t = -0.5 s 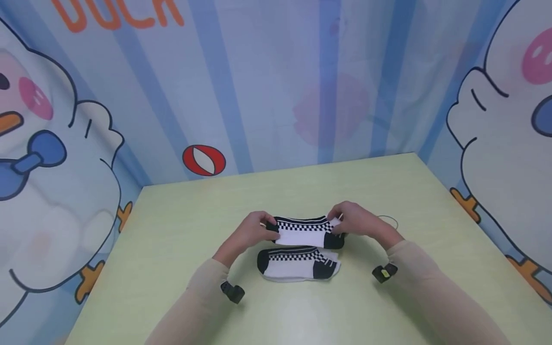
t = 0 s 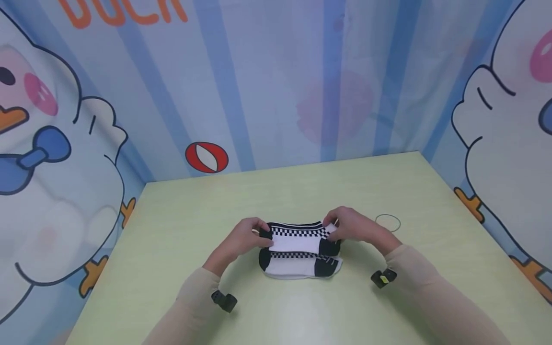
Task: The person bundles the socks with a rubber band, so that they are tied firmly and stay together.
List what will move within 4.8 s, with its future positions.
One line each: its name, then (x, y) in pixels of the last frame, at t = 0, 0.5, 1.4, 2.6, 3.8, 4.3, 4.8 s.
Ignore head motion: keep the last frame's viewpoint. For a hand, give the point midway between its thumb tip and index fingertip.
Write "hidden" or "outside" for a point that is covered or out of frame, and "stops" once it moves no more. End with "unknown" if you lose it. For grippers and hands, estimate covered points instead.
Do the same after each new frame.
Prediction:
black and white checkered sock: (298, 239) (297, 252) (296, 258) (296, 259) (300, 260) stops
left hand: (272, 231) (269, 244) (268, 253) (269, 253) (295, 236) (311, 236) (325, 244)
right hand: (322, 227) (321, 239) (321, 246) (321, 247) (346, 225) (359, 221) (369, 222)

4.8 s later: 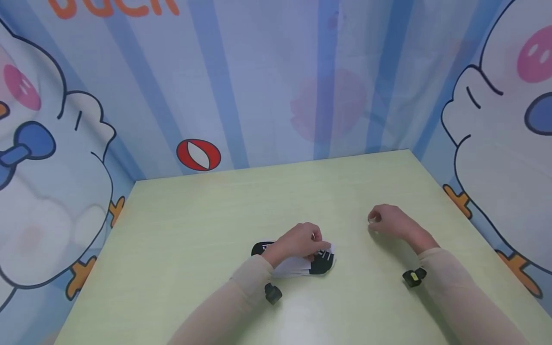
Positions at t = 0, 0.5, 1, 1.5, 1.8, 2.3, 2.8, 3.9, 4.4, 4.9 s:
black and white checkered sock: (294, 262) (283, 247) (283, 240) (286, 243) (286, 243) (285, 242) stops
thin dark rubber band: (376, 219) (373, 219) (373, 218) (373, 218) (373, 217) (372, 220) (369, 220) (368, 219) (362, 221) (357, 219)
left hand: (319, 242) (317, 255) (323, 247) (323, 249) (323, 248) (321, 244) (317, 244) stops
right hand: (361, 220) (365, 221) (365, 222) (365, 222) (365, 222) (366, 224) (359, 215) (359, 215) (353, 215) (346, 217)

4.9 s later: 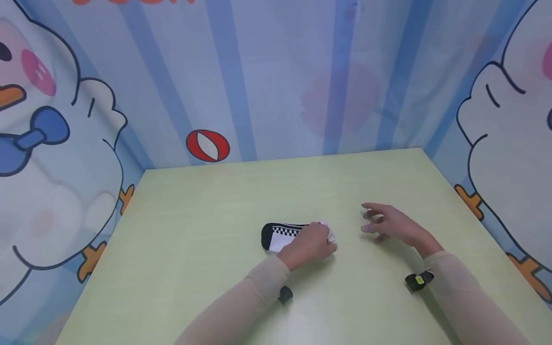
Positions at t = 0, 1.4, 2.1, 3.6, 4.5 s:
left hand: (323, 241) (317, 237) (314, 238) (310, 235) (307, 232)
right hand: (354, 214) (315, 227) (305, 228) (309, 230) (312, 224)

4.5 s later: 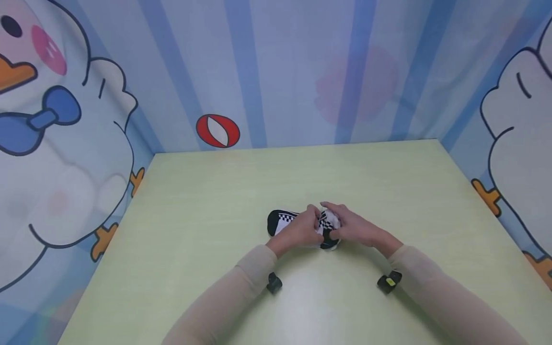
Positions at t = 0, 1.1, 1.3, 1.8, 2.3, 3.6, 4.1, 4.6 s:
black and white checkered sock: (290, 220) (292, 219) (291, 221) (291, 220) (291, 217) (303, 238) stops
left hand: (317, 223) (321, 237) (323, 235) (320, 233) (318, 222) (316, 220) (313, 215) (316, 214)
right hand: (322, 215) (329, 212) (330, 210) (329, 210) (326, 210) (326, 200) (322, 224) (322, 224)

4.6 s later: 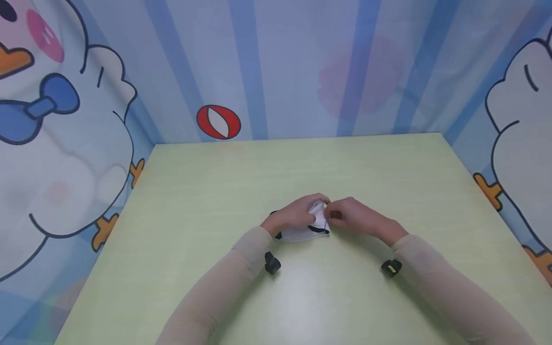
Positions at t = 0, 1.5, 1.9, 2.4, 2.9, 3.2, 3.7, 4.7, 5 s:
black and white checkered sock: (304, 230) (314, 219) (315, 219) (316, 219) (316, 219) (316, 220) (316, 218) (304, 230) (305, 229)
thin dark rubber band: (326, 218) (345, 209) (345, 206) (335, 207) (331, 209) hidden hidden hidden hidden
right hand: (323, 217) (357, 197) (357, 185) (332, 194) (329, 197) (321, 200) stops

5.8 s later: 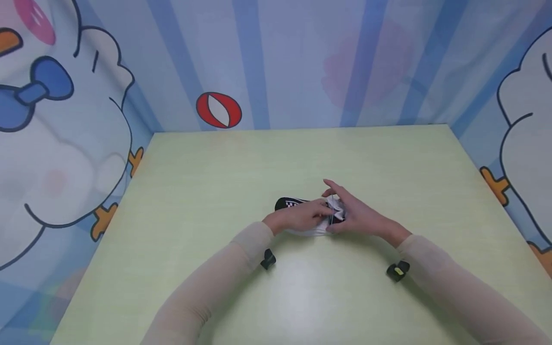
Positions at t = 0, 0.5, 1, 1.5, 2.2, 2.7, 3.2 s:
right hand: (321, 201) (321, 203) (324, 211) (328, 213) (333, 214) (333, 212) (343, 212)

